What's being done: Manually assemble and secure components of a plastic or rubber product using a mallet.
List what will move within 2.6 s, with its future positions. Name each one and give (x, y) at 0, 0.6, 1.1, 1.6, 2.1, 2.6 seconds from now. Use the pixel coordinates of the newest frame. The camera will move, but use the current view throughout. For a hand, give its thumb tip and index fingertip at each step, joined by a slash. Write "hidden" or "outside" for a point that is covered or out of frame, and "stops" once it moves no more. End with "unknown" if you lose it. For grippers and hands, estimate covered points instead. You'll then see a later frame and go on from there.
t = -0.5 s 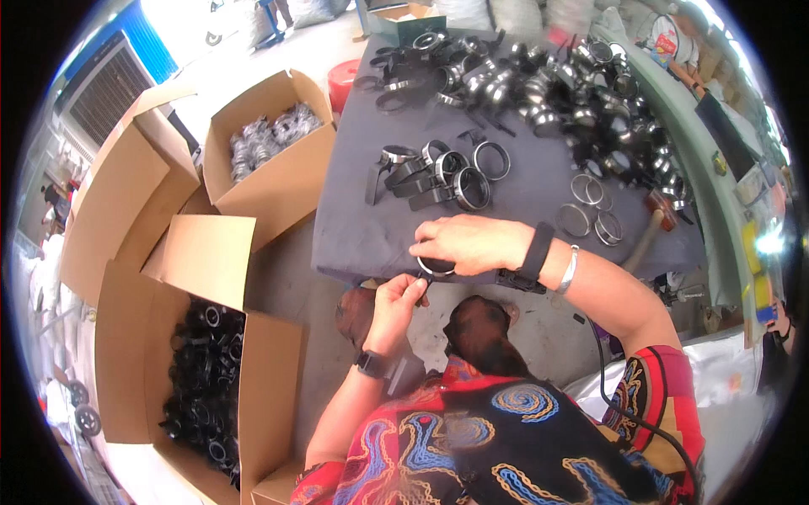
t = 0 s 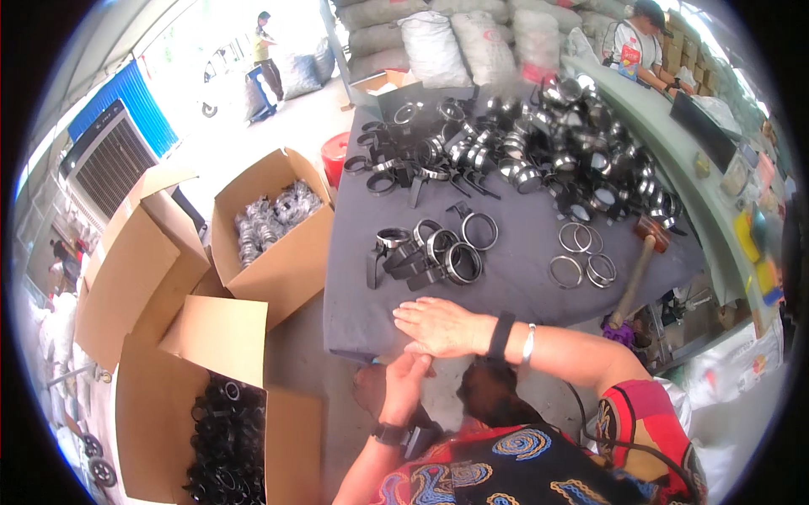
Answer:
black plastic ring holder with metal rim: hidden hidden (438, 248) (417, 225) hidden hidden
bunch of black ring holders with metal rims: (434, 251) (434, 251) (429, 249) (422, 215) (443, 205) (443, 205)
left hand: (425, 359)/(433, 361) (423, 356)/(430, 359) (414, 295)/(381, 238) (407, 247)/(387, 198) (315, 340)/(290, 316) (259, 449)/(251, 442)
right hand: (411, 353)/(403, 322) (423, 362)/(404, 330) (453, 278)/(460, 229) (429, 241)/(446, 195) (477, 291)/(470, 257) (490, 281)/(484, 253)

